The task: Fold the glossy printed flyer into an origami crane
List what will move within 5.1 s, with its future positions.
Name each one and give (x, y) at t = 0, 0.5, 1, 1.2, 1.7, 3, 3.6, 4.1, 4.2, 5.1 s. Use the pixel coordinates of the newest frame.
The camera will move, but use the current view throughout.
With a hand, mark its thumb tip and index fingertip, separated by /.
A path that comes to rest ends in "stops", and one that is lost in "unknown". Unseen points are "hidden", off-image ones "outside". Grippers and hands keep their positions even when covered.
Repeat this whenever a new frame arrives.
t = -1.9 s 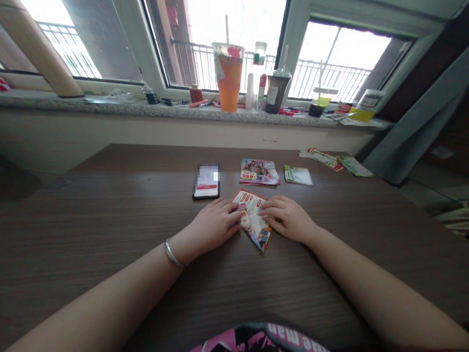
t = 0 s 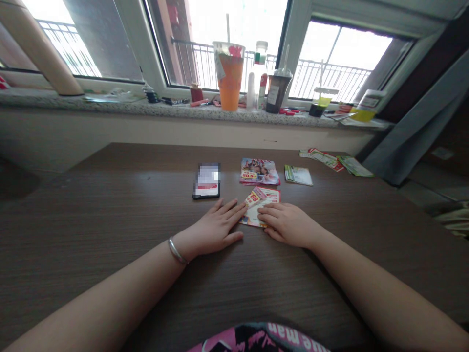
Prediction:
glossy printed flyer with creases: (259, 206) (263, 208) (263, 210) (264, 209) (266, 209) (270, 208) (273, 202) stops
left hand: (243, 236)/(250, 211) (243, 239)/(252, 214) (245, 246)/(253, 212) (247, 251)/(257, 217) (250, 251)/(259, 218) (247, 249)/(259, 224) (247, 249)/(261, 225) (247, 249)/(261, 226) (246, 249)/(260, 226) (247, 246)/(257, 228)
right hand: (266, 229)/(259, 222) (266, 228)/(269, 229) (268, 212)/(267, 213) (270, 209)/(268, 210) (270, 209)/(268, 207) (277, 206)/(278, 207) (261, 223)/(261, 222) (263, 217)/(267, 219) stops

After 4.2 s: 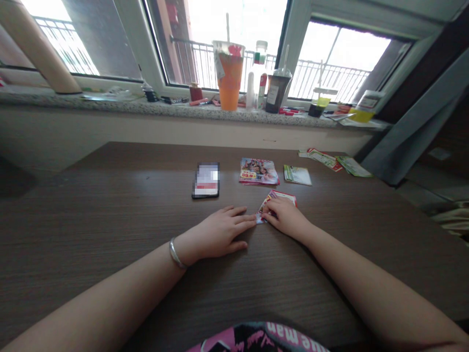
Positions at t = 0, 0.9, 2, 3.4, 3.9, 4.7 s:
glossy printed flyer with creases: (271, 201) (270, 201) (267, 204) stops
left hand: (246, 247)/(260, 224) (246, 244)/(256, 226) (243, 237)/(249, 229) (243, 232)/(255, 218) (246, 245)/(258, 221) (250, 242)/(257, 221)

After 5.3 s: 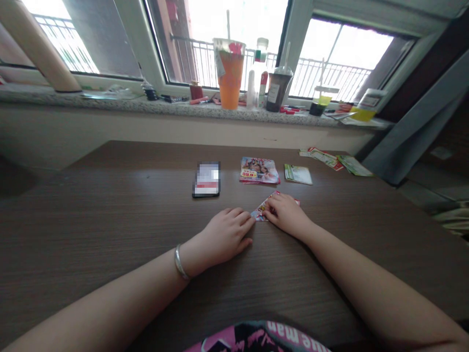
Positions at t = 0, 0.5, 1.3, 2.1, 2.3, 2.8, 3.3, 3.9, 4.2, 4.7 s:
glossy printed flyer with creases: (265, 207) (264, 209) (264, 211) (257, 204) (255, 200) (257, 201) stops
left hand: (253, 241)/(257, 224) (250, 241)/(251, 226) (242, 228)/(247, 229) (248, 242)/(257, 228) (248, 242)/(256, 228) (249, 243)/(257, 228) (250, 244)/(258, 228) stops
right hand: (264, 211)/(269, 214) (265, 212)/(269, 214) (265, 213)/(269, 215) (263, 214)/(261, 213) (261, 222)/(257, 222) (263, 223)/(258, 225) (265, 219)/(262, 223) (273, 207)/(270, 207) (279, 202)/(276, 203) (265, 212)/(268, 191)

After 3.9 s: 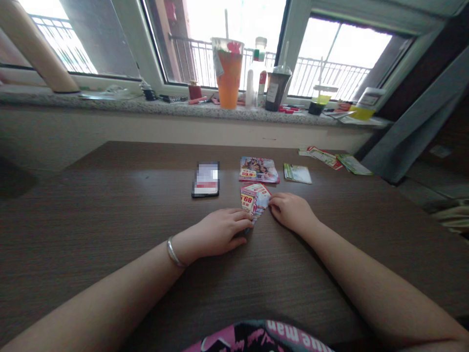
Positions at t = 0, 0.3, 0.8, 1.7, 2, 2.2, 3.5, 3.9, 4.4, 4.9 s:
glossy printed flyer with creases: (255, 200) (256, 200) (256, 199) (257, 200) (257, 201) (258, 200) (248, 213) stops
left hand: (246, 241)/(256, 229) (246, 241)/(256, 228) (247, 242)/(257, 227) (247, 246)/(260, 232) (247, 245)/(258, 238) (247, 244)/(257, 240) (249, 241)/(250, 207) (250, 253)/(248, 205) (249, 240)/(246, 206) (246, 234)/(247, 206)
right hand: (271, 206)/(268, 206) (276, 200)/(274, 202) (262, 211)/(265, 190) (257, 219)/(266, 186) (261, 211)/(271, 185) (267, 205)/(278, 182) (262, 216)/(252, 202) (259, 218)/(254, 196) (259, 219)/(254, 198) (264, 207)/(259, 198)

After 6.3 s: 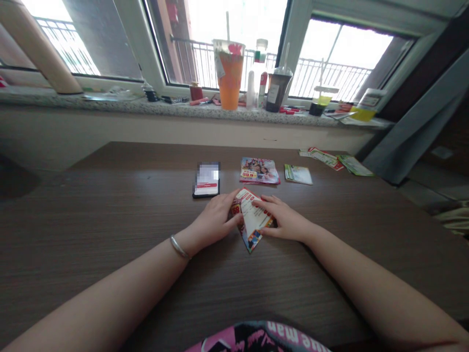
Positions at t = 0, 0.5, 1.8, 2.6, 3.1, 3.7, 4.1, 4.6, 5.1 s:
glossy printed flyer with creases: (251, 216) (250, 216) (249, 217) (249, 206) (250, 203) (248, 205) (248, 206) (248, 205) (249, 201)
left hand: (242, 215)/(240, 191) (239, 214)/(242, 208) (226, 221)/(227, 219) (226, 216)/(224, 217) (233, 208)/(226, 204) (234, 212)/(229, 194) (228, 209)/(230, 203) (229, 208)/(227, 206) (230, 204)/(234, 202)
right hand: (260, 233)/(253, 202) (261, 231)/(252, 204) (274, 224)/(264, 215) (274, 213)/(270, 215) (267, 207)/(271, 199) (261, 213)/(267, 199) (269, 213)/(268, 202) (270, 211)/(267, 202) (269, 208)/(267, 209)

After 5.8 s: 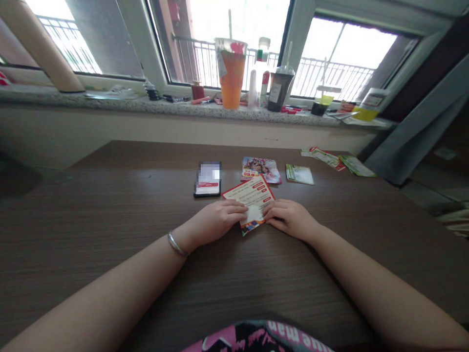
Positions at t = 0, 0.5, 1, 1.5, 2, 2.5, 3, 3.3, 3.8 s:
left hand: (239, 218)/(247, 219) (237, 221)/(247, 222) (237, 230)/(247, 226) (246, 236)/(246, 228) (243, 220)/(239, 224) (238, 215)/(231, 222) (237, 216)/(229, 221) (235, 215)/(228, 219) (234, 214)/(226, 219)
right hand: (267, 222)/(265, 222) (268, 220)/(265, 222) (267, 220)/(266, 222) (264, 226)/(262, 229) (262, 230)/(260, 233) (264, 224)/(260, 223) (264, 223)/(259, 223) stops

